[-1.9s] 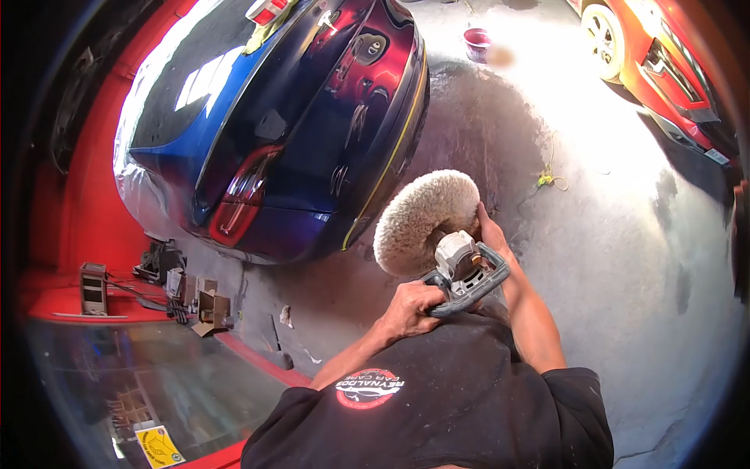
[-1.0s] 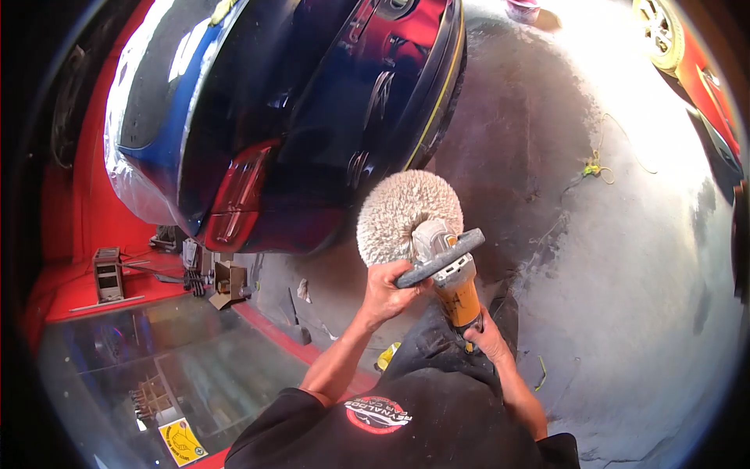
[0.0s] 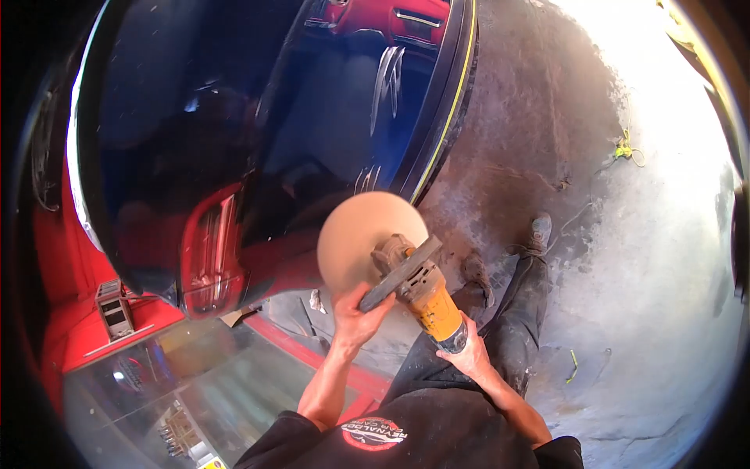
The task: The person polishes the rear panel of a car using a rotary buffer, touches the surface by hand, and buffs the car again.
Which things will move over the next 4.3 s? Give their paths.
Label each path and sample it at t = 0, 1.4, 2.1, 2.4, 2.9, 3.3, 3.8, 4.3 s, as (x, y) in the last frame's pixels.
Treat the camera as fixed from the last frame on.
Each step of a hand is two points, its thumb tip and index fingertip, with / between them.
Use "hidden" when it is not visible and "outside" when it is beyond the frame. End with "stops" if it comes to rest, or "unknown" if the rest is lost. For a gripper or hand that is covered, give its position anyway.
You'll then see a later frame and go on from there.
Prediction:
yellow rotary buffer with wool pad: (404, 267) (453, 81) (450, 79) (442, 86) (441, 69) (408, 151) (431, 40) (422, 104)
left hand: (391, 295)/(375, 305) (446, 55)/(436, 52) (446, 57)/(433, 55) (429, 62)/(415, 64) (417, 34)/(406, 26) (405, 162)/(382, 159) (421, 22)/(405, 15) (413, 112)/(392, 103)
right hand: (438, 355)/(462, 311) (508, 219)/(525, 174) (510, 209)/(526, 164) (509, 226)/(523, 175) (512, 199)/(523, 155) (505, 265)/(515, 214) (509, 172)/(525, 128) (503, 233)/(514, 183)

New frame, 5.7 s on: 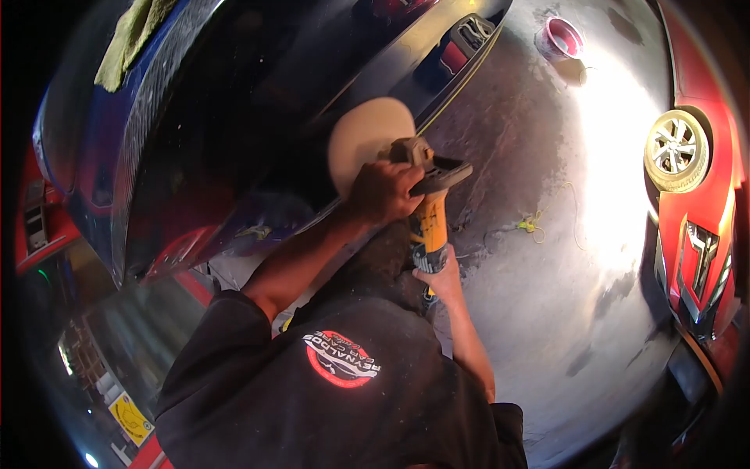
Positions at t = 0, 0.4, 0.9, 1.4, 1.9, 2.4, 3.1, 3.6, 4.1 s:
yellow rotary buffer with wool pad: (416, 170) (465, 129) (402, 180) (317, 265) (325, 259) (299, 273) (317, 268) (272, 287) (292, 278)
left hand: (417, 193)/(410, 181) (480, 116)/(483, 104) (414, 189)/(411, 179) (312, 287)/(307, 277) (319, 281)/(313, 276) (292, 304)/(287, 300) (312, 295)/(305, 290) (261, 324)/(257, 324) (278, 304)/(268, 306)
right hand: (416, 272)/(435, 244) (436, 215)/(455, 199) (384, 271)/(406, 251) (336, 330)/(351, 311) (330, 320)/(348, 301) (303, 329)/(321, 311) (314, 322)/(333, 307) (293, 337)/(311, 317) (311, 332)/(333, 311)

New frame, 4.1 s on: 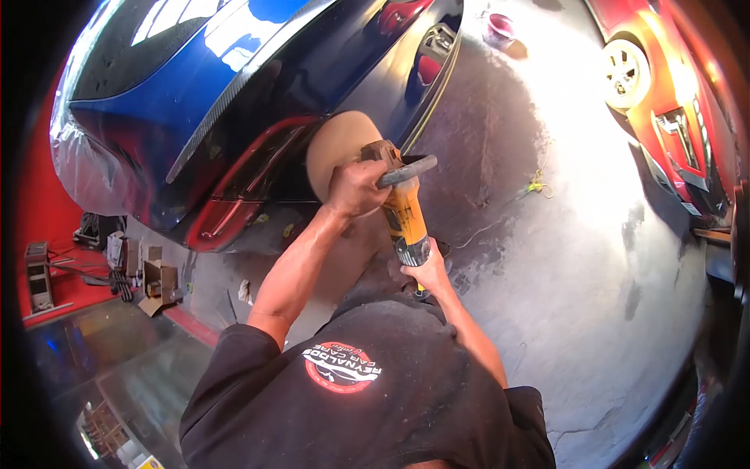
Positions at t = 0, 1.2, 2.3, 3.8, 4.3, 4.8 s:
yellow rotary buffer with wool pad: (387, 176) (448, 80) (454, 73) (467, 57) (457, 82) (474, 41)
left hand: (386, 182)/(378, 181) (460, 79)/(458, 69) (469, 70)/(465, 60) (480, 51)/(479, 43) (479, 81)/(475, 71) (486, 35)/(484, 30)
right hand: (403, 267)/(420, 237) (463, 169)/(470, 149) (476, 155)/(482, 136) (483, 128)/(485, 115) (483, 160)/(484, 143) (484, 107)/(487, 98)

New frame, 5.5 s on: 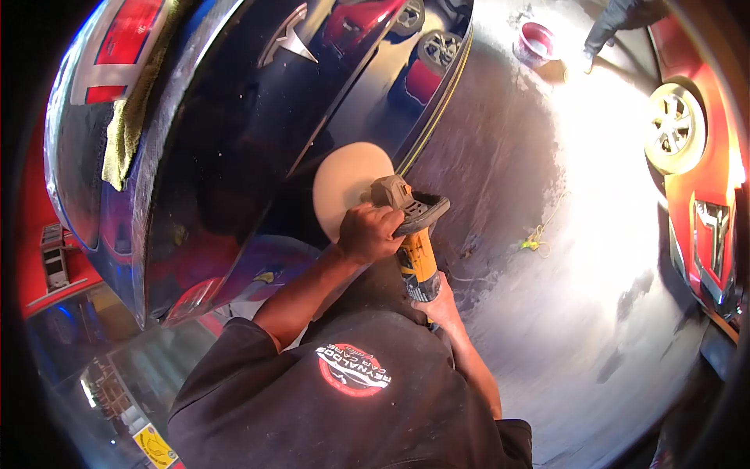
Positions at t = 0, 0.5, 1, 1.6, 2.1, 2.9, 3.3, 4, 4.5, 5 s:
yellow rotary buffer with wool pad: (395, 209) (446, 107) (460, 77) (501, 58) (508, 28) outside (509, 37) (507, 18) (500, 46) outside
left hand: (404, 232)/(394, 225) (459, 105)/(462, 93) (478, 67)/(471, 59) (515, 40)/(510, 37) (522, 14)/(518, 11) outside (525, 30)/(522, 22) (525, 12)/(521, 5) (523, 41)/(520, 34) outside
right hand: (413, 302)/(428, 273) (444, 216)/(458, 192) (462, 182)/(476, 160) (536, 148)/(533, 127) (549, 109)/(544, 93) (548, 58)/(547, 47) (559, 113)/(551, 97) (551, 91)/(547, 77) (556, 115)/(546, 98) (543, 67)/(541, 57)

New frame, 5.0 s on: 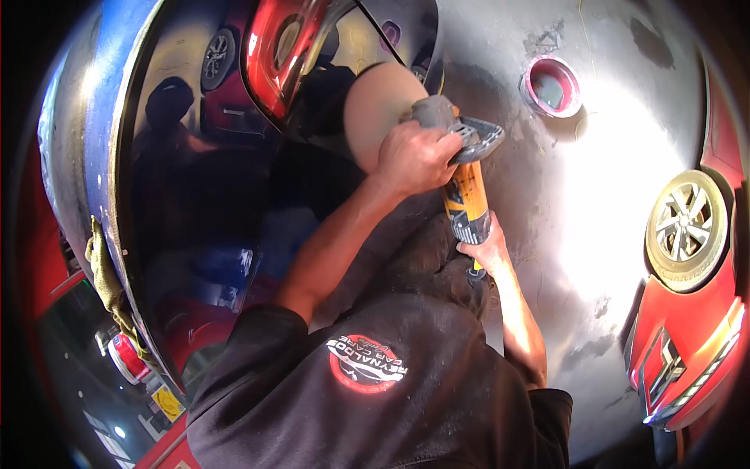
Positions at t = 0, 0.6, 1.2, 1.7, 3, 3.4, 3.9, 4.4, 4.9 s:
yellow rotary buffer with wool pad: (439, 135) (423, 137) (431, 102) (397, 206) (366, 220) (411, 131) (404, 171) (385, 226) (438, 129)
left hand: (451, 156)/(445, 151) (438, 175)/(426, 170) (446, 136)/(435, 123) (404, 251)/(401, 242) (363, 279)/(356, 278) (410, 193)/(408, 176) (405, 223)/(395, 225) (393, 269)/(390, 271) (450, 156)/(444, 146)
right hand: (460, 245)/(477, 213) (461, 245)/(479, 211) (469, 213)/(491, 175) (442, 282)/(454, 248) (423, 282)/(437, 244) (452, 234)/(474, 196) (437, 262)/(455, 227) (430, 291)/(441, 256) (454, 236)/(472, 200)

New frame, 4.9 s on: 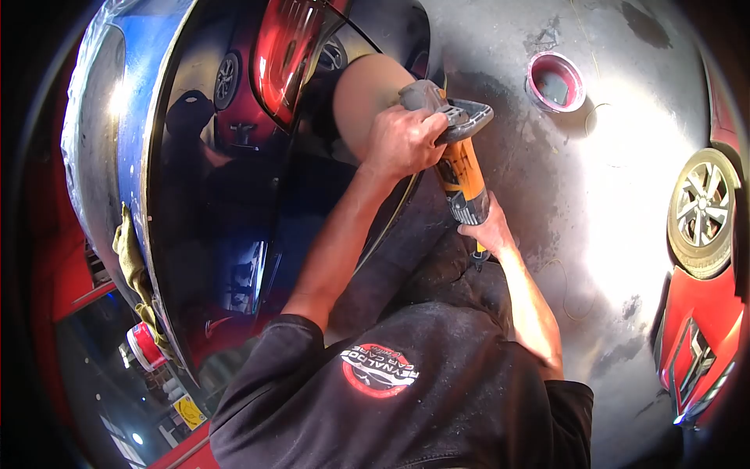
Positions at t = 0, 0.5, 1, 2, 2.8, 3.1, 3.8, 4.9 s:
yellow rotary buffer with wool pad: (431, 123) (431, 185) (439, 151) (445, 150) (420, 200) (437, 148) (374, 267) (422, 199)
left hand: (441, 143)/(431, 133) (438, 211)/(432, 207) (448, 169)/(441, 164) (450, 162)/(444, 160) (424, 223)/(418, 226) (443, 158)/(435, 154) (371, 301)/(364, 305) (432, 233)/(428, 230)
right hand: (460, 228)/(477, 192) (460, 274)/(472, 242) (469, 248)/(483, 219) (478, 242)/(492, 214) (461, 274)/(471, 243) (465, 236)/(477, 206) (407, 322)/(421, 297) (435, 272)/(449, 249)

